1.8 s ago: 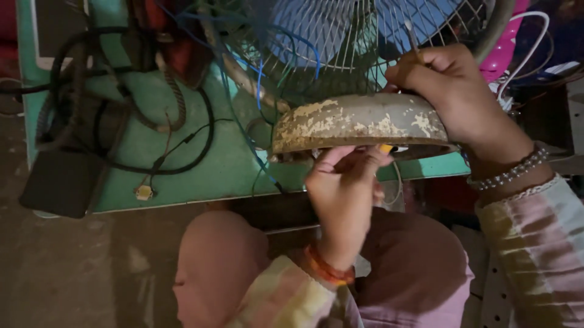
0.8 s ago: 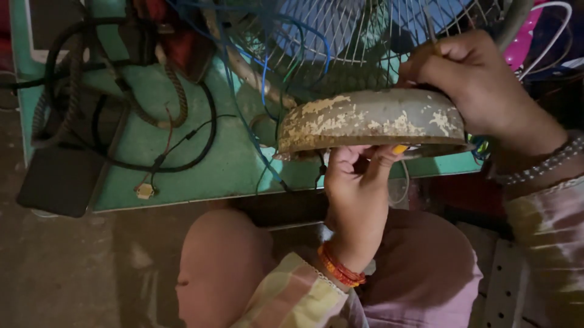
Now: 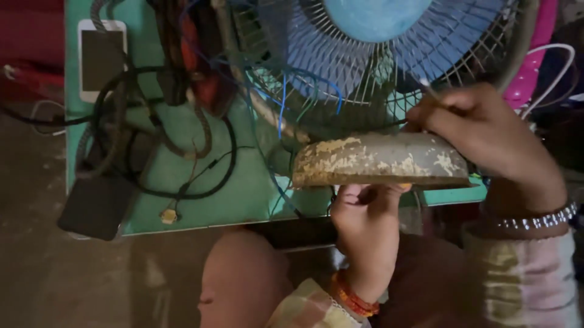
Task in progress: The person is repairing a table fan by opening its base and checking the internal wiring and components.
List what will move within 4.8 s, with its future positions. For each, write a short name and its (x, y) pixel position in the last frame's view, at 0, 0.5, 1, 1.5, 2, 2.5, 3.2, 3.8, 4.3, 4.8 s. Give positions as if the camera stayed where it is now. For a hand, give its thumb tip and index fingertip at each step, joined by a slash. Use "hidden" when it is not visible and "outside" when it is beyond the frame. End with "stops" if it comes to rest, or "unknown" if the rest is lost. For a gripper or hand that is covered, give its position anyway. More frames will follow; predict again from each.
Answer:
table fan with blue blades and chipped base: (374, 82) (380, 58) (382, 58) (378, 61) (378, 66) stops
yellow-handled screwdriver: (436, 97) (438, 96) (439, 101) (447, 86) (442, 95) (449, 96) (439, 82) (440, 81) (426, 91) (448, 80)
left hand: (397, 178)/(392, 172) (397, 176)/(387, 172) (401, 177)/(397, 176) (394, 187)/(387, 188) (407, 190)/(396, 180) (406, 185)/(401, 177) (400, 180)/(397, 173) (400, 181)/(398, 183) (401, 178)/(392, 158) (402, 183)/(396, 164)
right hand: (418, 112)/(411, 123) (419, 110)/(407, 124) (415, 116)/(428, 134) (422, 98)/(409, 112) (416, 103)/(421, 131) (417, 104)/(420, 127) (418, 95)/(404, 111) (423, 94)/(411, 116) (417, 112)/(417, 132) (424, 94)/(418, 119)

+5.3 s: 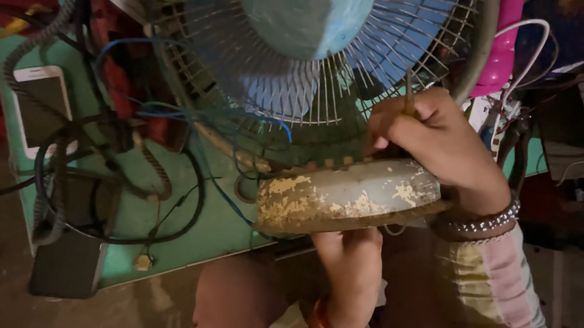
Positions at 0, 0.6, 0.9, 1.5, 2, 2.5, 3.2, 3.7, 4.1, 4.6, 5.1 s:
table fan with blue blades and chipped base: (325, 94) (324, 90) (339, 91) (337, 97) (338, 99) (336, 99) (337, 103) (337, 99) stops
yellow-handled screwdriver: (409, 105) (405, 105) (403, 106) (399, 107) (388, 110) (372, 105) (366, 108) (365, 97) (355, 108) (363, 108) (365, 92)
left hand: (366, 205)/(352, 185) (369, 209)/(366, 212) (357, 207)/(366, 205) (347, 200)/(362, 203) (347, 201)/(358, 201) (343, 202)/(356, 205) (339, 212)/(352, 209) (339, 201)/(350, 208) (338, 201)/(350, 212) (337, 203)/(349, 212) (337, 195)/(349, 211)
right hand: (384, 121)/(383, 146) (437, 83)/(419, 110) (412, 108)/(391, 120) (368, 128)/(380, 146) (359, 135)/(365, 150) (354, 133)/(340, 135) (356, 140)/(354, 155) (347, 127)/(335, 135) (352, 139)/(337, 149) (355, 136)/(347, 146) (357, 121)/(355, 128)

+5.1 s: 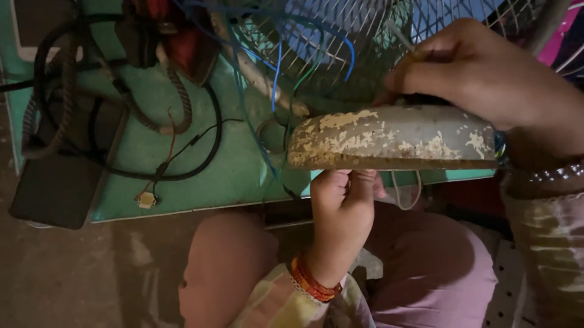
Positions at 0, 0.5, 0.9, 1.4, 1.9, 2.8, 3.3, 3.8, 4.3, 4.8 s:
yellow-handled screwdriver: (414, 51) (424, 51) (423, 50) (440, 51) (443, 47) (459, 42) (505, 72) (549, 101) outside outside
left hand: (369, 160)/(378, 178) (369, 158)/(380, 172) (371, 158)/(382, 172) (372, 164)/(382, 172) (373, 158)/(385, 170) (377, 158)/(385, 173) (374, 159)/(385, 174) (373, 162)/(386, 169) (375, 214)/(376, 214) (392, 218)/(383, 223)
right hand: (400, 83)/(391, 94) (401, 78)/(389, 88) (399, 76)/(392, 90) (418, 77)/(409, 99) (422, 70)/(411, 88) (429, 60)/(412, 79) unknown

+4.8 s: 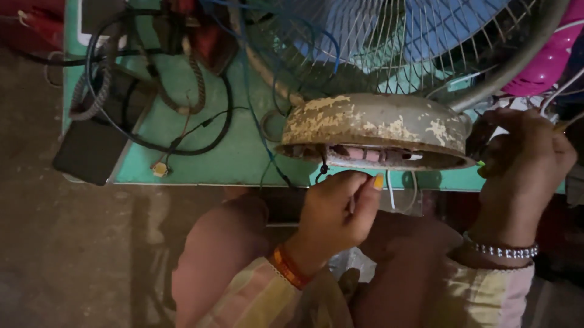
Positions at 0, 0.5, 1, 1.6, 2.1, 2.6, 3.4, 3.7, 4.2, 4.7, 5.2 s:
yellow-handled screwdriver: (560, 127) (536, 101) (541, 96) (533, 91) (532, 89) (530, 85) (529, 85) (533, 87) (553, 127) (507, 182) (447, 255)
left hand: (375, 184)/(368, 190) (392, 171)/(391, 172) (433, 208)/(417, 203) (434, 191)/(422, 190) (400, 196)/(395, 191) (400, 202)/(397, 194) (412, 205)/(398, 200) (411, 207)/(400, 200) (411, 212)/(398, 208) (382, 202)/(366, 204) (363, 227)/(350, 221)
right hand: (533, 115)/(500, 119) (510, 93)/(493, 103) (513, 102)/(495, 116) (508, 87)/(487, 83) (512, 85)/(489, 80) (506, 83)/(486, 80) (513, 76)/(493, 75) (516, 81)/(492, 90) (563, 113)/(558, 112) outside (441, 253)/(459, 231)

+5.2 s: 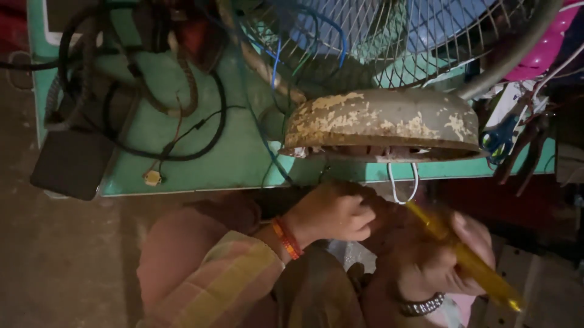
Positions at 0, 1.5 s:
yellow-handled screwdriver: (456, 248) (436, 221)
left hand: (365, 222)/(352, 217) (364, 219)/(372, 204)
right hand: (450, 246)/(467, 223) (414, 216)/(427, 185)

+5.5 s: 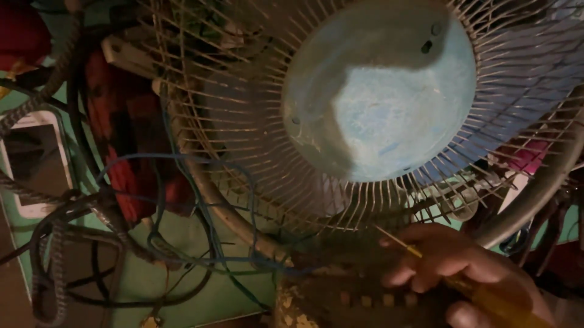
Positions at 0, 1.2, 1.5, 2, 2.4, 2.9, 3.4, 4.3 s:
table fan with blue blades and chipped base: (365, 164) (365, 164) (351, 208) outside outside outside outside outside
yellow-handled screwdriver: (456, 284) (460, 309) outside outside outside outside outside outside
right hand: (446, 303)/(414, 282) (403, 300)/(381, 291) (417, 326)/(397, 321) outside outside outside outside outside

